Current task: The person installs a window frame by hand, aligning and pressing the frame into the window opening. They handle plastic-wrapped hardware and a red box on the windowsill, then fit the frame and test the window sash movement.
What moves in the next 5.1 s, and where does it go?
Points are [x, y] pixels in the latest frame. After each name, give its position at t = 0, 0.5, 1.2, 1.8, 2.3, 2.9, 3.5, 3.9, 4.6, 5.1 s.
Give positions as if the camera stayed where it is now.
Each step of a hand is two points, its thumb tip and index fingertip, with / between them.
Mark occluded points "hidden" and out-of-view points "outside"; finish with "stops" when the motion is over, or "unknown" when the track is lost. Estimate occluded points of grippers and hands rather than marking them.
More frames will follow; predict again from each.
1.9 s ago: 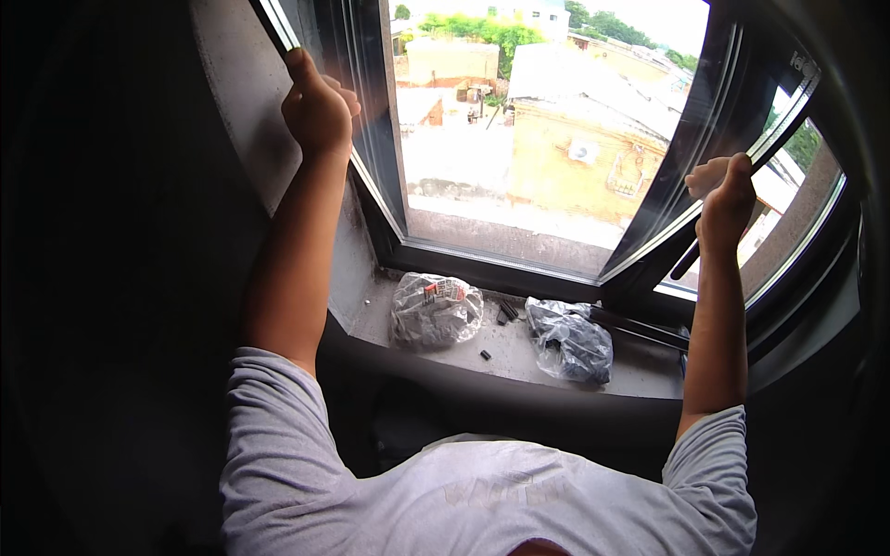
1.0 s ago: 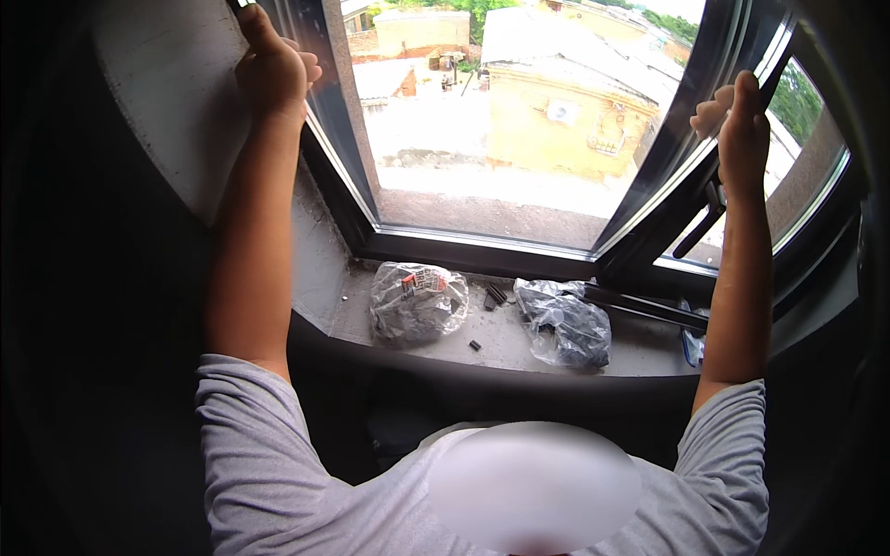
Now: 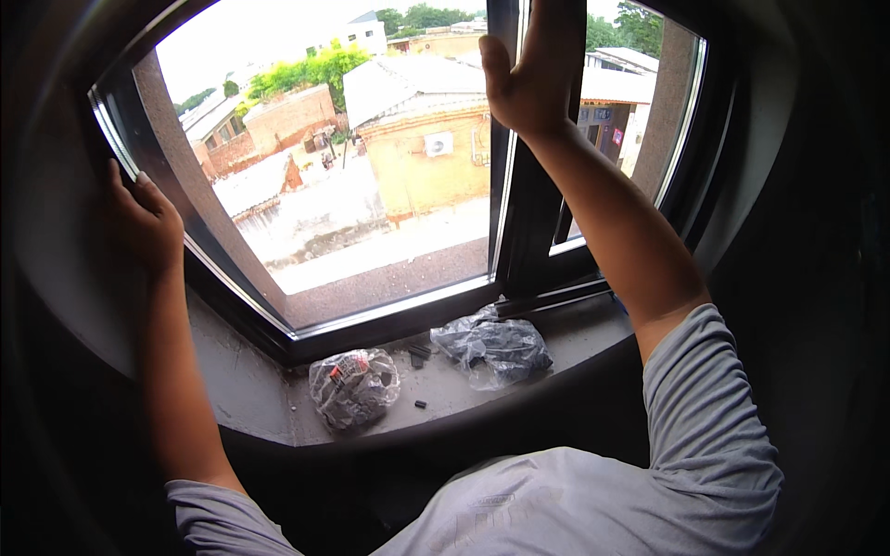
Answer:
glass window pane: [334, 153] [343, 132] [348, 198] [357, 190] [343, 155] stops
short black glazing bead: [570, 293] [570, 293] [570, 293] [580, 285] [447, 131] [237, 27] [339, 19] [337, 28] [338, 41] [358, 44]
protective film strip: hidden hidden hidden hidden [452, 129] [241, 31] [340, 29] [332, 35] [331, 46] [363, 49]
left hand: [142, 179]/[120, 161] [189, 183]/[171, 146] [219, 145]/[205, 114] [254, 147]/[217, 94] [279, 166]/[227, 120] [207, 23]/[232, 39] [201, 47]/[210, 46] [189, 51]/[204, 45] [192, 58]/[204, 48] [197, 60]/[212, 51]
right hand: [482, 45]/[529, 4] [466, 59]/[486, 19] [508, 234]/[508, 226] [584, 291]/[577, 274] [524, 180]/[513, 143] [267, 30]/[293, 8] [455, 52]/[469, 35] [455, 59]/[466, 39] [450, 69]/[467, 51] [445, 62]/[483, 73]

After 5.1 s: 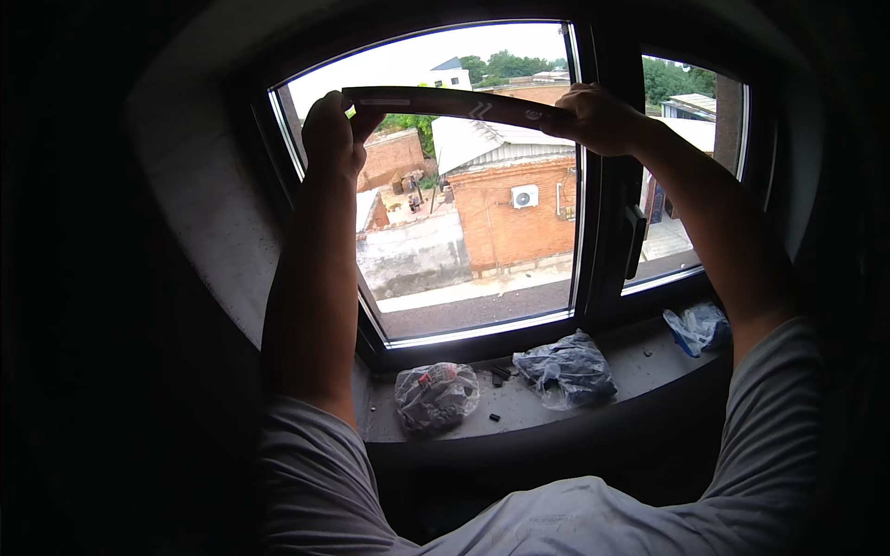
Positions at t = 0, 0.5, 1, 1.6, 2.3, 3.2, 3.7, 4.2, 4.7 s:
short black glazing bead: [480, 107] [487, 112] [492, 116] [488, 117] [495, 128] [493, 134] [488, 129] [486, 124] [482, 108]
protective film strip: [480, 110] [486, 114] [492, 118] [489, 117] [489, 128] [552, 223] [557, 234] [551, 242] [533, 237]
left hand: [343, 97]/[352, 91] [370, 99]/[365, 98] [376, 96]/[363, 98] [369, 97]/[359, 95] [387, 118]/[358, 125] [562, 320]/[561, 313] [538, 348]/[540, 346] [517, 372]/[516, 370] [480, 339]/[479, 344]
right hand: [541, 125]/[569, 134] [544, 131]/[572, 135] [548, 137]/[582, 139] [548, 136]/[580, 139] [542, 135]/[582, 138] [549, 137]/[577, 135] [566, 134]/[583, 137] [559, 145]/[579, 135] [565, 117]/[573, 129]

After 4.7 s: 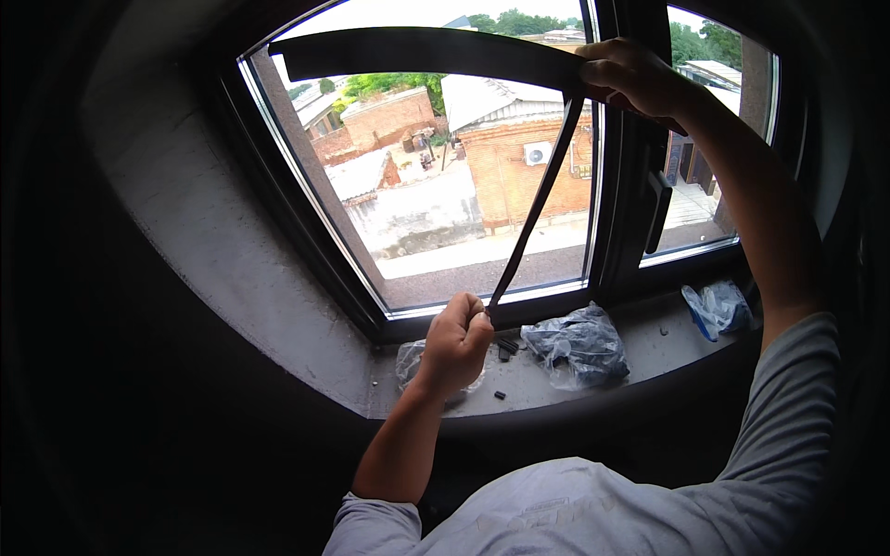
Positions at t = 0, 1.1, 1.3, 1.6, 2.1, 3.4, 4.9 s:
short black glazing bead: [473, 53] [569, 50] [565, 51] [536, 55] [512, 61] outside outside
protective film strip: [540, 202] [613, 329] [607, 338] [450, 497] hidden hidden hidden
left hand: [479, 317]/[479, 322] [496, 479]/[497, 472] [473, 492]/[473, 486] [353, 507]/[351, 509] [211, 469]/[199, 462] [324, 57]/[255, 33] [250, 55]/[219, 40]
right hand: [575, 64]/[584, 80] [568, 83]/[585, 81] [565, 90]/[583, 79] [576, 97]/[591, 92] [567, 99]/[583, 90] outside outside

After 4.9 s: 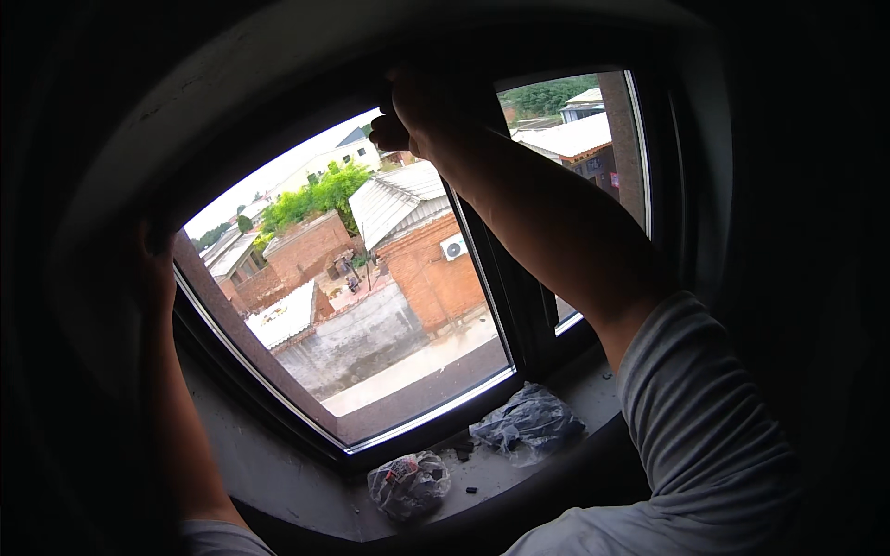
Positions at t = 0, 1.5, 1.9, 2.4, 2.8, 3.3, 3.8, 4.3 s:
left hand: [168, 233]/[139, 217] [238, 243]/[221, 236] [338, 537]/[343, 533] [464, 538]/[464, 538] [448, 547]/[451, 546] [457, 543]/[458, 543] stops
right hand: [396, 65]/[389, 87] [357, 192]/[385, 177] [696, 188]/[705, 177] [699, 199]/[710, 189] [670, 230]/[692, 220] [681, 228]/[701, 218] [683, 221]/[696, 218] [683, 222]/[692, 216]

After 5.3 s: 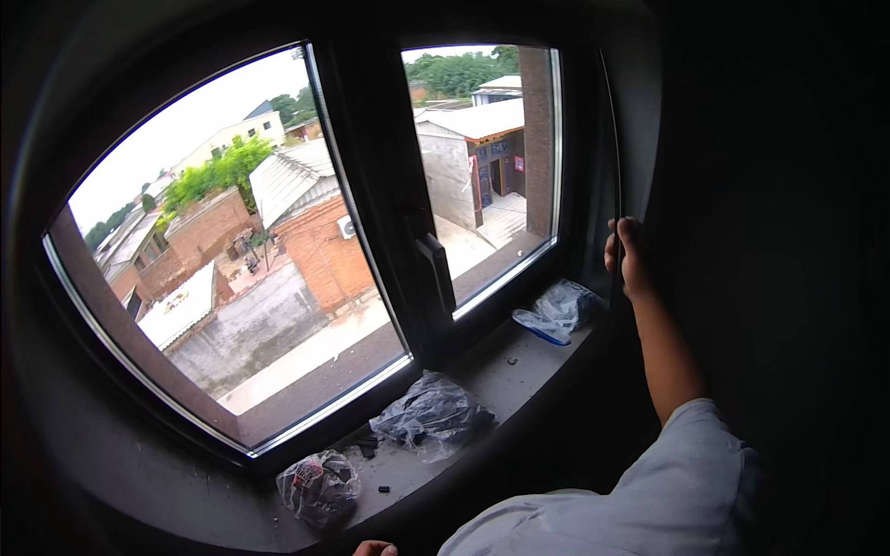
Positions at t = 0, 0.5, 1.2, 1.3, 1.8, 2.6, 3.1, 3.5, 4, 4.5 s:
long black glazing bead: [616, 195] [258, 323] [145, 363] [139, 368] [134, 360] [129, 370] [136, 372] [121, 369] stops
long black glazing bead: [581, 178] [581, 178] [581, 178] [581, 178] [581, 178] [581, 178] [581, 178] [581, 178] [588, 170] [610, 162]
left hand: [389, 547]/[386, 545] [345, 515]/[340, 507] [253, 456]/[236, 462] [255, 453]/[243, 462] [250, 444]/[251, 454] [243, 456]/[250, 469] [242, 453]/[242, 460] outside [297, 530]/[293, 523] [292, 527]/[288, 520]
right hand: [618, 221]/[608, 224] [366, 398]/[356, 365] [158, 397]/[172, 373] [154, 399]/[172, 379] [144, 394]/[160, 367] [143, 394]/[162, 382] [175, 420]/[168, 393] [477, 178]/[480, 183] [579, 189]/[590, 183] [606, 187]/[606, 190]

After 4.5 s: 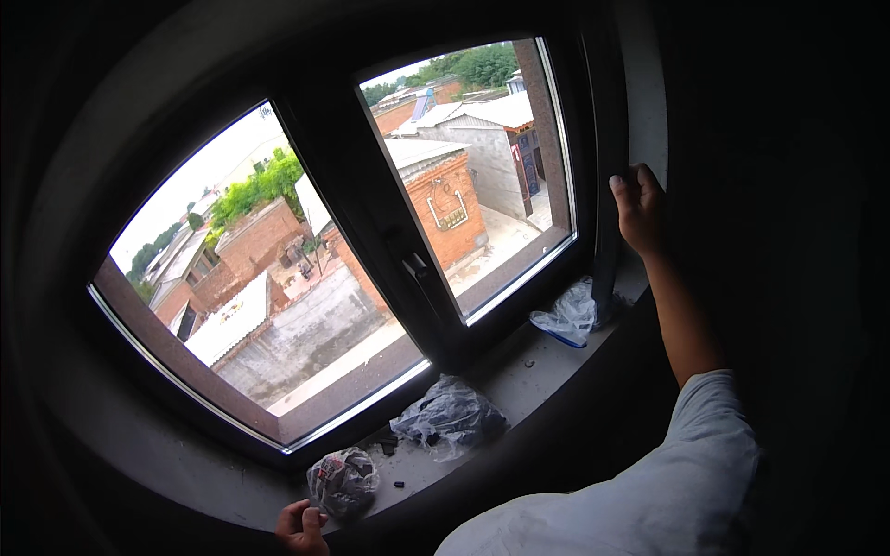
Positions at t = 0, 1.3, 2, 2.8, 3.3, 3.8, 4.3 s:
long black glazing bead: [612, 153] [363, 268] [366, 248] [364, 253] [362, 251] [340, 248] [352, 239]
left hand: [310, 510]/[308, 505] [371, 268]/[362, 214] [368, 264]/[361, 211] [367, 277]/[375, 224] [366, 272]/[370, 226] [353, 277]/[353, 237] [364, 261]/[367, 224]
right hand: [611, 181]/[614, 183] [427, 371]/[428, 339] [445, 357]/[457, 357] [437, 360]/[446, 352] [434, 364]/[446, 353] [422, 355]/[432, 345] [421, 340]/[434, 338]

